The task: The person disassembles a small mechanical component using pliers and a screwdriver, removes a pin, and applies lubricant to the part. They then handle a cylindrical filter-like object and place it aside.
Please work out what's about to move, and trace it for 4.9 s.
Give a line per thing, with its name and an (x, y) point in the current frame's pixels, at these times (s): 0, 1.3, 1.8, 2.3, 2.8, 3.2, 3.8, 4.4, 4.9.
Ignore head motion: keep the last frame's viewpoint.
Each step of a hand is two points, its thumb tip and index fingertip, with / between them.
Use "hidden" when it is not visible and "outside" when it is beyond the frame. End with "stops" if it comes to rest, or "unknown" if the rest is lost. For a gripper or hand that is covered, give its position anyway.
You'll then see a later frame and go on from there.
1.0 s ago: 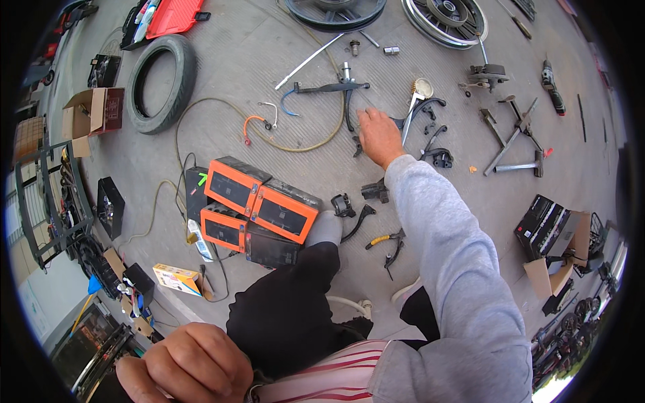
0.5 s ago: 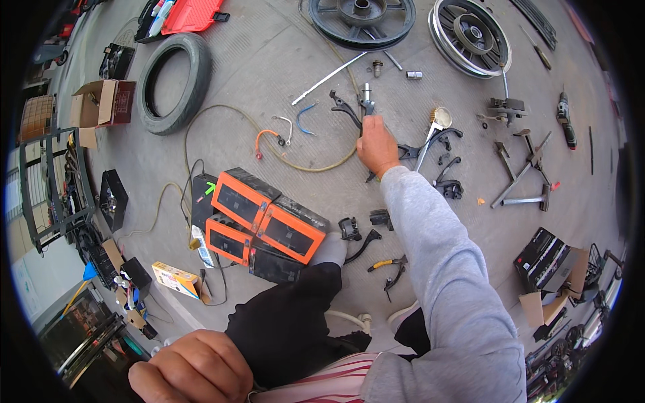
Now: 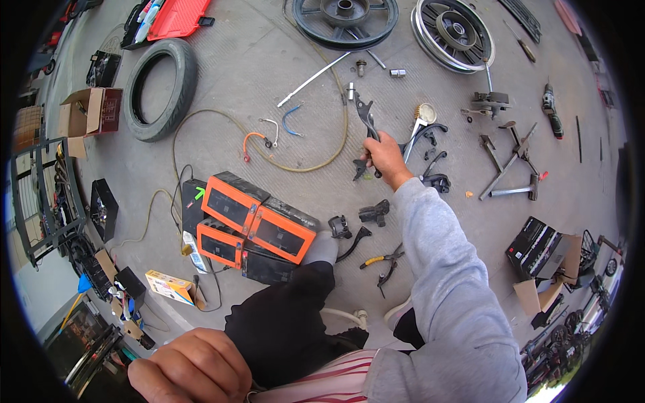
black metal lever and bracket pieces: (369, 121) (438, 139) (388, 161) (387, 175) stops
gold ribbed cylindrical part with bracket and wire: (425, 114) (425, 114) (425, 114) (421, 116) (505, 327) outside outside (468, 400) outside
left hand: outside outside outside outside outside/(438, 342) outside/(468, 385) (462, 382)/(458, 376) (460, 377)/(459, 365) (454, 395)/(460, 382)
right hand: (364, 146)/(363, 143) (421, 151)/(425, 145) (390, 170)/(398, 160) (420, 125)/(420, 103) (489, 310)/(506, 252) (418, 400)/(476, 389) (460, 402)/(470, 370) (506, 350)/(484, 356) (514, 370)/(484, 373)

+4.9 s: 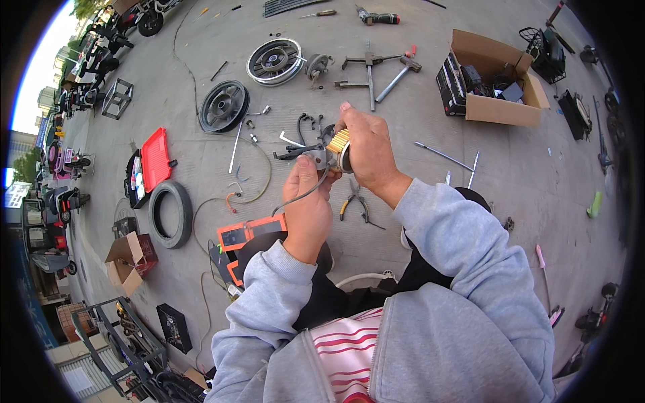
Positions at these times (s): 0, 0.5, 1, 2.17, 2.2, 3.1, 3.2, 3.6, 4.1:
gold ribbed cylindrical part with bracket and wire: (339, 150) (328, 151) (304, 159) (326, 162) (322, 161) (209, 148) (204, 155) (189, 191) (207, 191)
left hand: (300, 157)/(322, 157) (282, 151)/(310, 148) (250, 156)/(299, 138) (313, 132)/(328, 138) (309, 131)/(324, 136) (188, 148)/(208, 140) (184, 155)/(203, 146) (168, 196)/(179, 186) (179, 192)/(194, 184)
right hand: (345, 107)/(338, 137) (330, 108)/(336, 138) (298, 113)/(293, 146) (354, 158)/(349, 156) (355, 151)/(349, 153) (347, 50)/(341, 61) (349, 40)/(344, 50) (341, 26)/(339, 33) (370, 33)/(365, 42)

